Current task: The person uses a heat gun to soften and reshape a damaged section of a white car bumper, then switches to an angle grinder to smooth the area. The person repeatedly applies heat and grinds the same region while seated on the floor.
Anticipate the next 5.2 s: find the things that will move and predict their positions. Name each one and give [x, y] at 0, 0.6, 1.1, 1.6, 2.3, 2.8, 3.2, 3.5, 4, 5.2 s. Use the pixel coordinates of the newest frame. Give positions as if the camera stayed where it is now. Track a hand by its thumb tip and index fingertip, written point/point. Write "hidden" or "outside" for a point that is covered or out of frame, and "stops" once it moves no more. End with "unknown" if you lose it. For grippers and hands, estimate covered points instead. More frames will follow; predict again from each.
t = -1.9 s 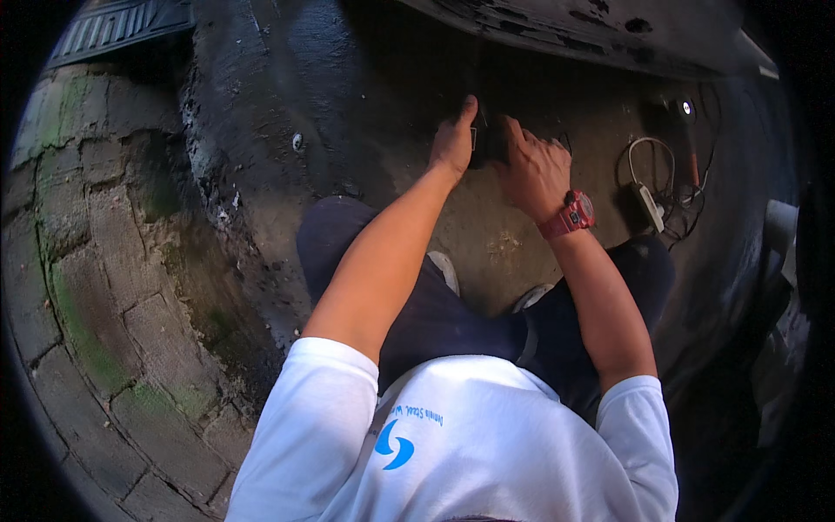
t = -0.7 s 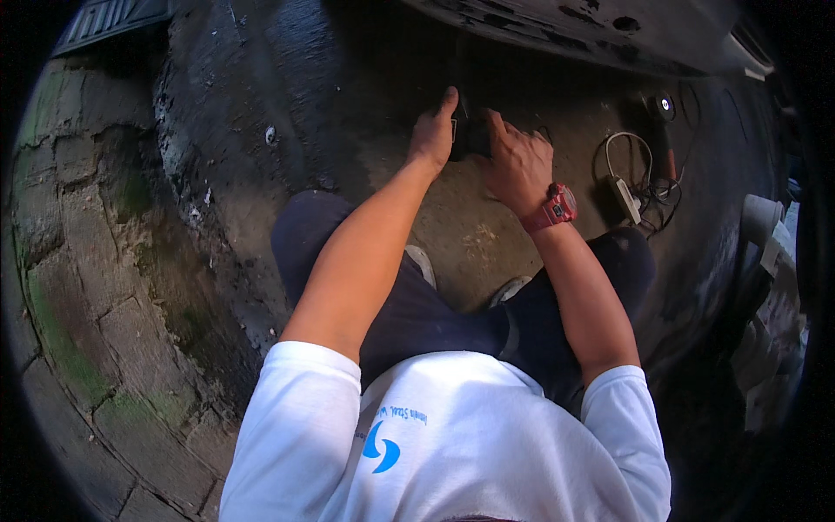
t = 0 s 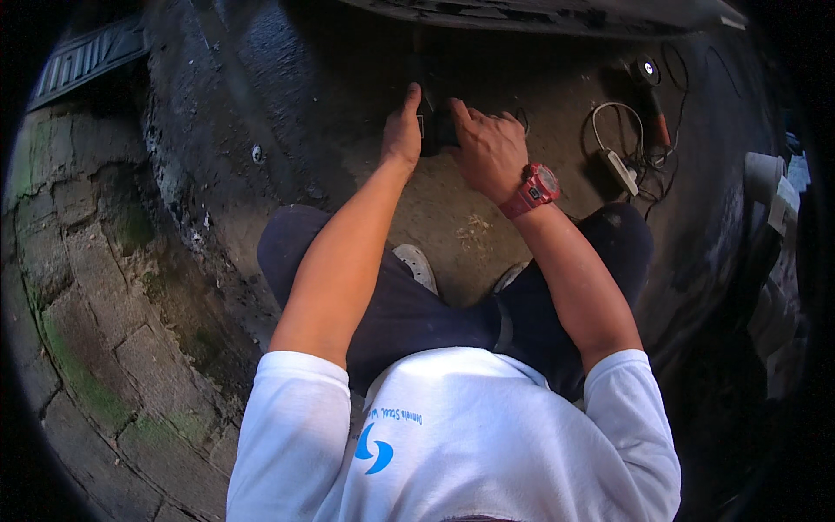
black pistol-grip heat gun: [432, 117] [430, 118] [431, 119] [432, 122] [686, 182] [735, 340] [647, 236] [644, 232] [672, 221] hidden
left hand: [410, 84]/[424, 103] [410, 84]/[419, 102] [411, 85]/[412, 101] [412, 87]/[418, 104] [545, 150]/[526, 157] [506, 179]/[493, 166] [492, 155]/[481, 142] [535, 156]/[522, 138] [498, 221]/[475, 208] [632, 161]/[616, 126]
right hand: [457, 150]/[455, 105] [454, 145]/[454, 105] [455, 145]/[454, 107] [456, 147]/[455, 110] [683, 227]/[704, 198] [720, 362]/[747, 347] [637, 260]/[653, 251] [632, 256]/[647, 243] [648, 194]/[667, 175] unknown

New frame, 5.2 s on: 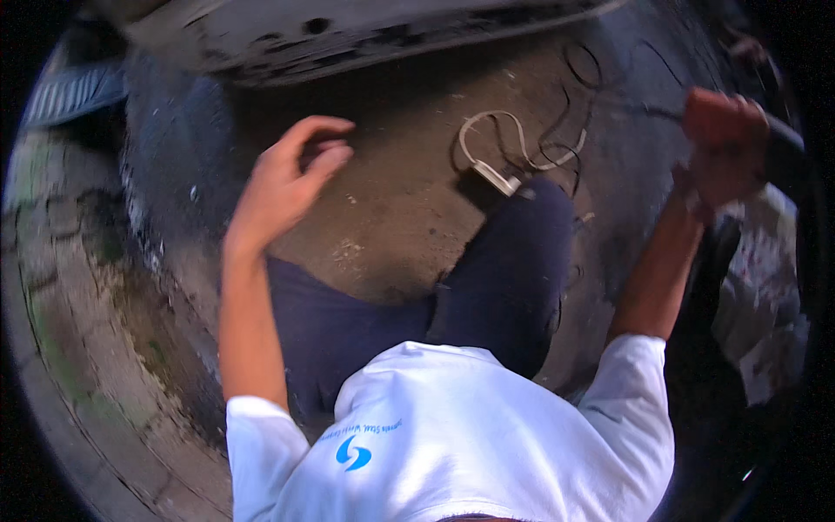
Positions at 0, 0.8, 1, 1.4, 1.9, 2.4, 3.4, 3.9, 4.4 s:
orange and black angle grinder: [763, 141] [294, 179] [291, 169] [295, 173] [344, 161] [342, 167] [325, 100] [315, 92] [328, 73]
left hand: [345, 157]/[344, 132] [297, 158]/[299, 165] [294, 150]/[283, 159] [303, 150]/[291, 159] [312, 154]/[344, 149] [308, 154]/[349, 155] [316, 94]/[354, 89] [310, 82]/[343, 75] [322, 63]/[354, 63]
right hand: [731, 115]/[748, 107] [354, 230]/[334, 174] [350, 218]/[329, 169] [333, 230]/[328, 167] [335, 200]/[342, 169] [338, 199]/[353, 178] [349, 130]/[332, 85] [338, 124]/[327, 84] [351, 98]/[335, 63]

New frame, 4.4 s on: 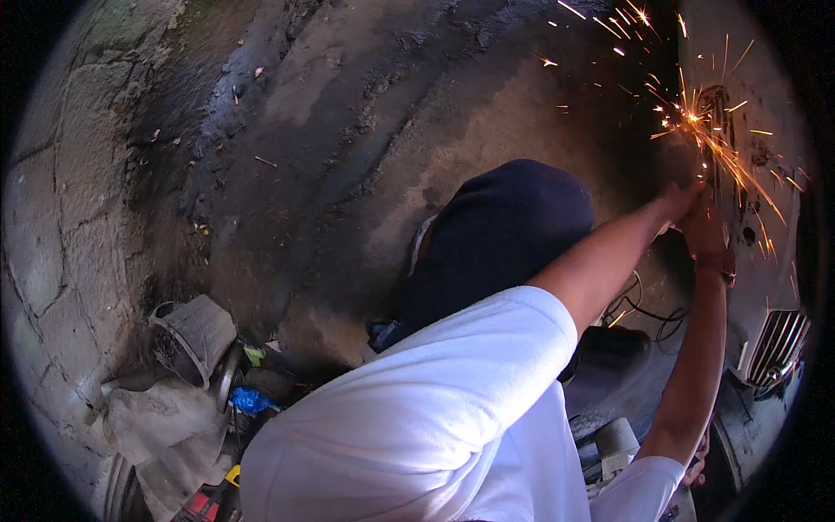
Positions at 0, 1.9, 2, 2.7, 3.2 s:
orange and black angle grinder: [681, 167] [674, 184] [675, 182] [683, 173] [664, 189]
left hand: [701, 182]/[686, 188] [688, 209]/[660, 153] [689, 209]/[658, 154] [695, 200]/[661, 144] [675, 215]/[648, 162]
right hand: [677, 211]/[700, 192] [649, 199]/[658, 186] [650, 198]/[658, 186] [666, 192]/[668, 185] [633, 204]/[647, 199]

